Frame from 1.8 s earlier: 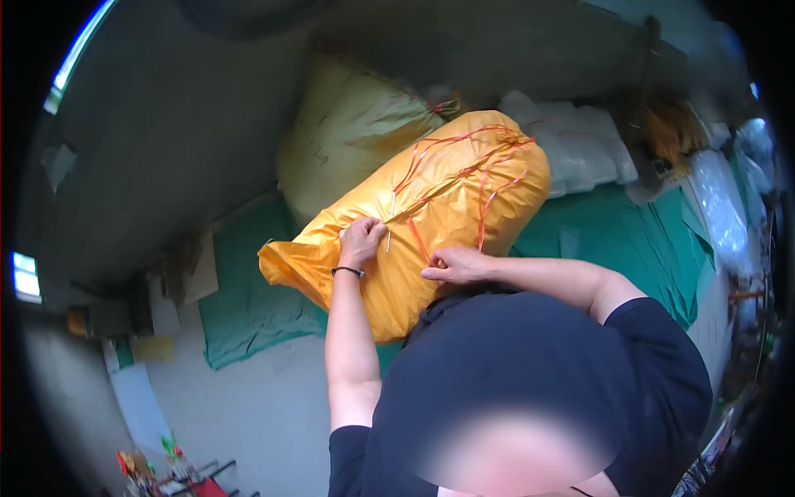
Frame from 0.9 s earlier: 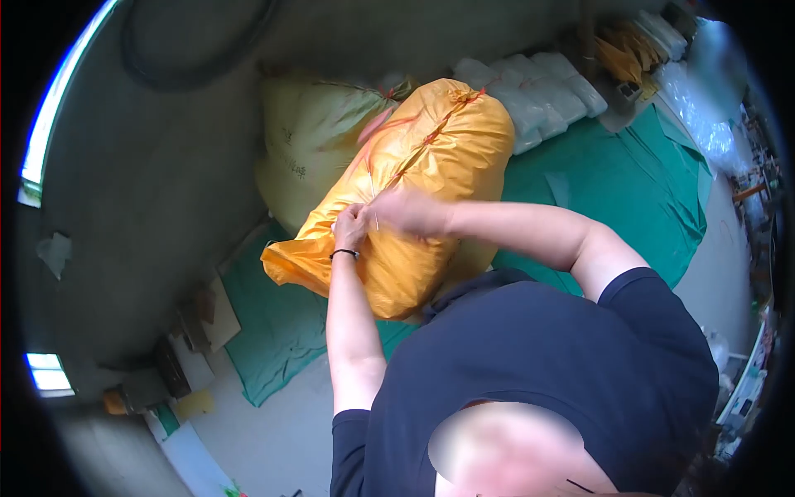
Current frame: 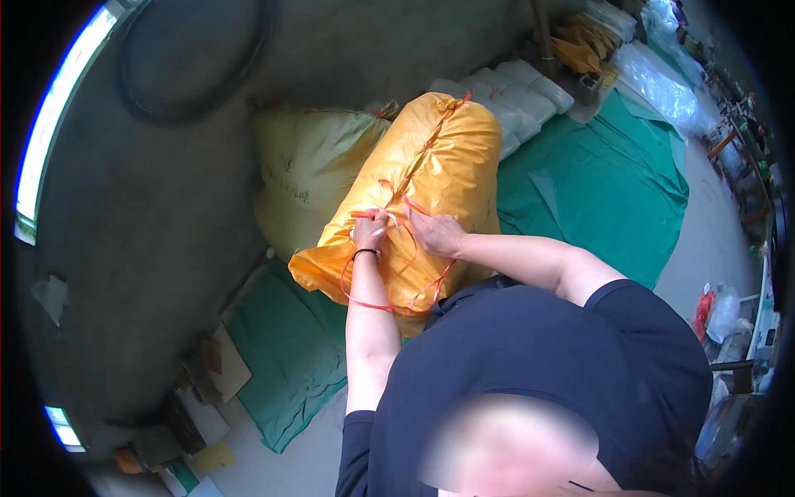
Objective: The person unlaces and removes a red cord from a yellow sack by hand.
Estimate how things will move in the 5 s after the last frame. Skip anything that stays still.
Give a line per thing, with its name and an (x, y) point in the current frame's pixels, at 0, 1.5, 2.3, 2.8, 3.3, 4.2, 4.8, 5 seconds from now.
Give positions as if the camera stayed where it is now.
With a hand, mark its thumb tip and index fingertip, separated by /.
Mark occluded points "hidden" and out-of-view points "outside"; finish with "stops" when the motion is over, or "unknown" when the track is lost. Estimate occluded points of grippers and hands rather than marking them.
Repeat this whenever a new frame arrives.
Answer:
yellow woven sack: (410, 193) (446, 192) (425, 182) (457, 179) (467, 183) (419, 198) (407, 198) (407, 191)
red plastic cord: (397, 261) (612, 244) (410, 188) (451, 205) (449, 215) (483, 244) (430, 191) (436, 184)
left hand: (385, 211)/(380, 213) (385, 208)/(381, 217) (384, 215)/(380, 215) (387, 205)/(389, 210) (414, 216)/(414, 211) (452, 249)/(450, 250) (345, 275)/(331, 273) (345, 273)/(334, 282)
right hand: (417, 230)/(410, 219) (773, 258)/(773, 254) (415, 212)/(413, 213) (393, 200)/(387, 214) (451, 199)/(440, 214) (457, 214)/(457, 222) (457, 176)/(454, 177) (445, 149)/(444, 148)

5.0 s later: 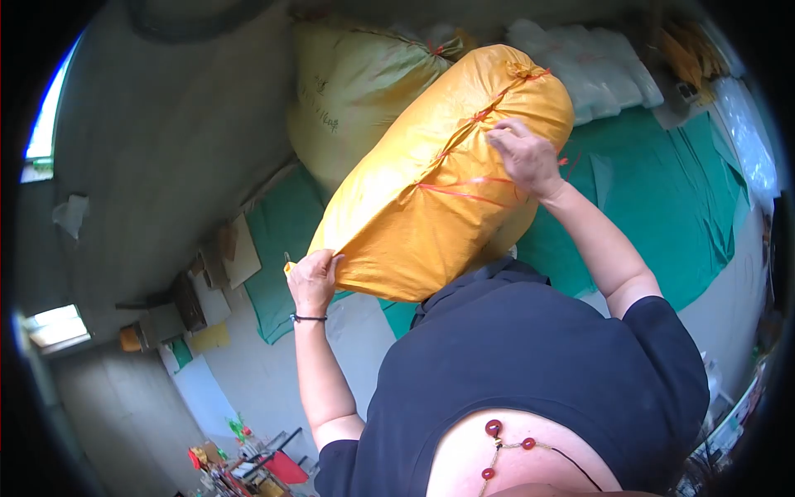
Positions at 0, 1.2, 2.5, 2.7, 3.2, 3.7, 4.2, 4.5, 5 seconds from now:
yellow woven sack: (435, 174) (429, 181) (408, 195) (409, 195) (405, 193) (408, 190) (409, 180) (402, 179) (409, 195)
red plastic cord: (466, 189) (442, 187) (448, 193) (448, 192) (449, 190) (437, 189) (459, 213) (450, 240) (447, 212)
metal sack needle: hidden hidden (383, 190) (385, 194) (389, 193) (384, 205) (379, 217) (373, 220) (375, 229)
left hand: (341, 256)/(329, 262) (381, 227)/(372, 227) (372, 227)/(370, 232) (372, 228)/(371, 230) (369, 227)/(368, 230) (370, 228)/(369, 229) (371, 230)/(368, 229) (369, 243)/(360, 248) (359, 239)/(354, 236)
right hand: (490, 150)/(490, 145) (381, 222)/(383, 216) (392, 173)/(395, 177) (393, 177)/(394, 182) (393, 182)/(392, 179) (394, 193)/(395, 191) (391, 203)/(385, 199) (389, 200)/(387, 200) (377, 202)/(386, 192)

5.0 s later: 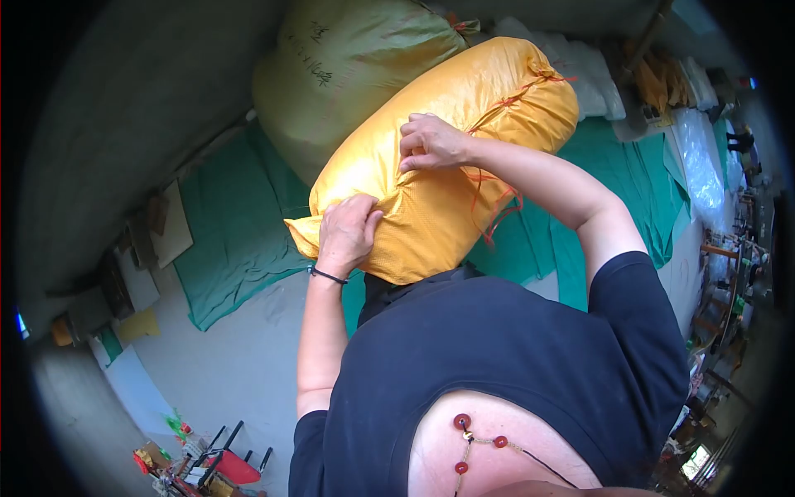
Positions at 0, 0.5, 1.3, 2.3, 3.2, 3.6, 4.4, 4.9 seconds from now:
yellow woven sack: (435, 168) (438, 155) (444, 166) (420, 238) (462, 227) (445, 198) (440, 194) (446, 182)
red plastic cord: (484, 193) (484, 207) (464, 230) (486, 420) (456, 357) (456, 315) (434, 288) (410, 287)
metal sack needle: (393, 202) (391, 214) (345, 307) hidden hidden hidden hidden hidden
left hand: (380, 213)/(373, 208) (381, 204)/(377, 198) (377, 205)/(376, 197) (320, 332)/(315, 333) (368, 380)/(369, 377) (317, 278)/(315, 226) (357, 307)/(355, 230) (360, 234)/(374, 234)
right hand: (403, 171)/(411, 160) (386, 178)/(403, 171) (353, 308)/(356, 302) unknown

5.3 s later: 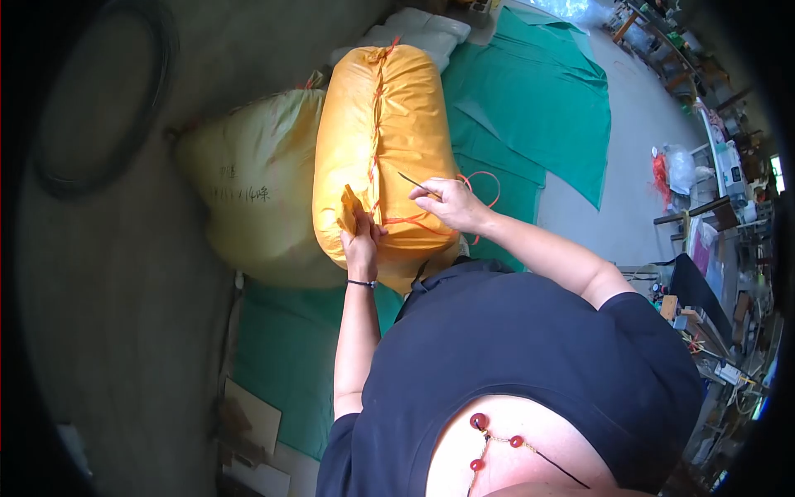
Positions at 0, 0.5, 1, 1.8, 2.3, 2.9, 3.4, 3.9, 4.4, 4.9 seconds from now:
red plastic cord: (435, 217) (413, 230) (444, 198) (405, 213) (456, 213) (376, 154) (371, 166) (374, 157) (382, 173) (393, 201)
metal sack needle: (415, 184) (357, 181) (395, 144) hidden hidden (359, 170) (362, 189) (361, 189) (376, 208) hidden
left hand: (358, 208)/(368, 216) (383, 227)/(382, 224) (355, 228)/(373, 232) (353, 228)/(371, 235) (383, 219)/(379, 212) (360, 215)/(364, 216) (363, 215)/(362, 215) (367, 219)/(363, 217) (362, 214)/(358, 214) (359, 210)/(365, 215)
right hand: (418, 200)/(413, 193) (355, 204)/(354, 209) (422, 140)/(414, 138) (410, 215)/(410, 207) (389, 205)/(396, 210) (358, 148)/(356, 154) (361, 179)/(362, 182) (358, 182)/(361, 185) (359, 178)/(347, 178) (486, 146)/(480, 151)

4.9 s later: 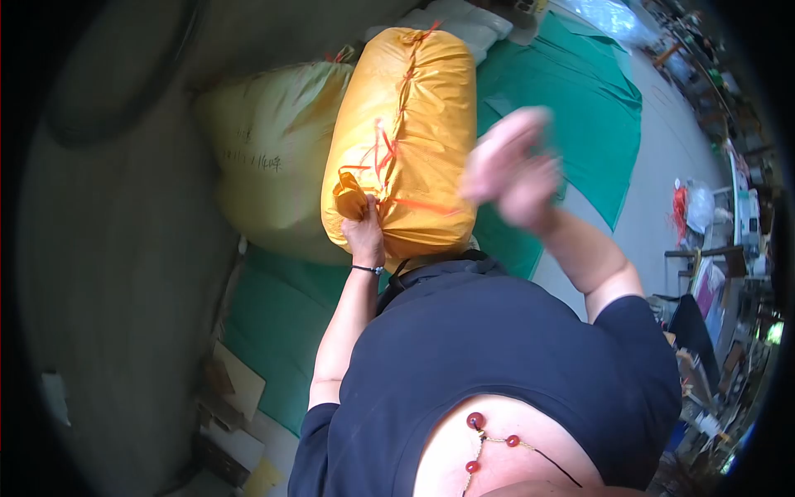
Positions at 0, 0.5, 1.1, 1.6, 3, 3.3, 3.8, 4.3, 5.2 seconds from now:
yellow woven sack: (404, 143) (411, 151) (414, 154) (421, 150) (395, 138) (380, 136) (376, 138) (403, 148) (391, 159)
red plastic cord: (404, 199) (521, 244) (441, 246) (440, 241) (296, 184) (296, 196) (389, 136) (411, 255) (362, 155)
left hand: (370, 196)/(376, 202) (375, 190)/(382, 196) (363, 186)/(375, 203) (372, 174)/(376, 201) (381, 229)/(387, 211) (387, 223)/(389, 204) (375, 210)/(372, 197) (397, 209)/(393, 204) (389, 227)/(371, 190)
right hand: (519, 155)/(511, 159) (697, 263)/(702, 259) (431, 192)/(426, 209) (453, 255)/(458, 269) (273, 264)/(276, 234) (317, 217)/(325, 191) (388, 30)/(394, 47) (432, 276)/(436, 301) (323, 89)/(335, 76)

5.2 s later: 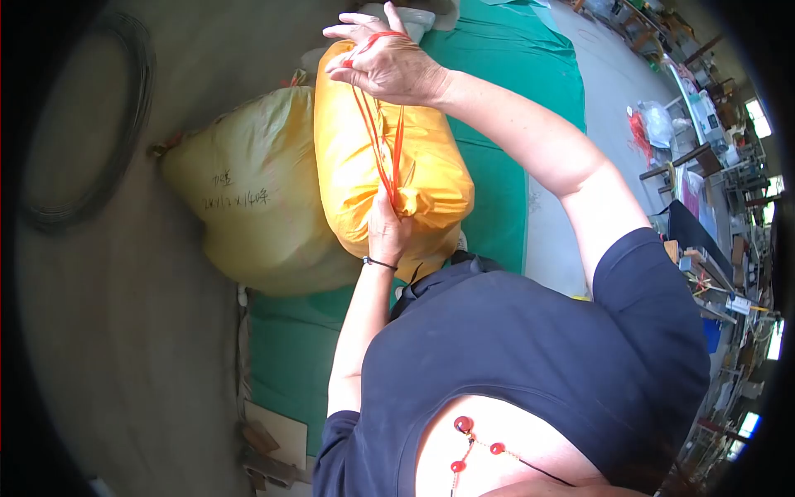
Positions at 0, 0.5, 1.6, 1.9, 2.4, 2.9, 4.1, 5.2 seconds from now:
yellow woven sack: (390, 147) (390, 145) (389, 131) (394, 129) (398, 126) (397, 121) (397, 142) (405, 115)
red plastic cord: (379, 137) (374, 119) (398, 203) (384, 197) (393, 180) (395, 187) (389, 202) (384, 184)
left hand: (404, 211)/(381, 178) (394, 201)/(374, 170) (387, 208)/(382, 206) (373, 191)/(377, 210) (406, 181)/(393, 186) (404, 194)/(399, 185) (400, 209)/(392, 205) (352, 137)/(344, 128)
right hand: (335, 81)/(339, 71) (334, 77)/(333, 63) (422, 163)/(429, 162) (442, 197)/(447, 194) (440, 205)/(443, 203) (436, 148)/(421, 156) (364, 251)/(363, 257) (428, 206)/(422, 204)

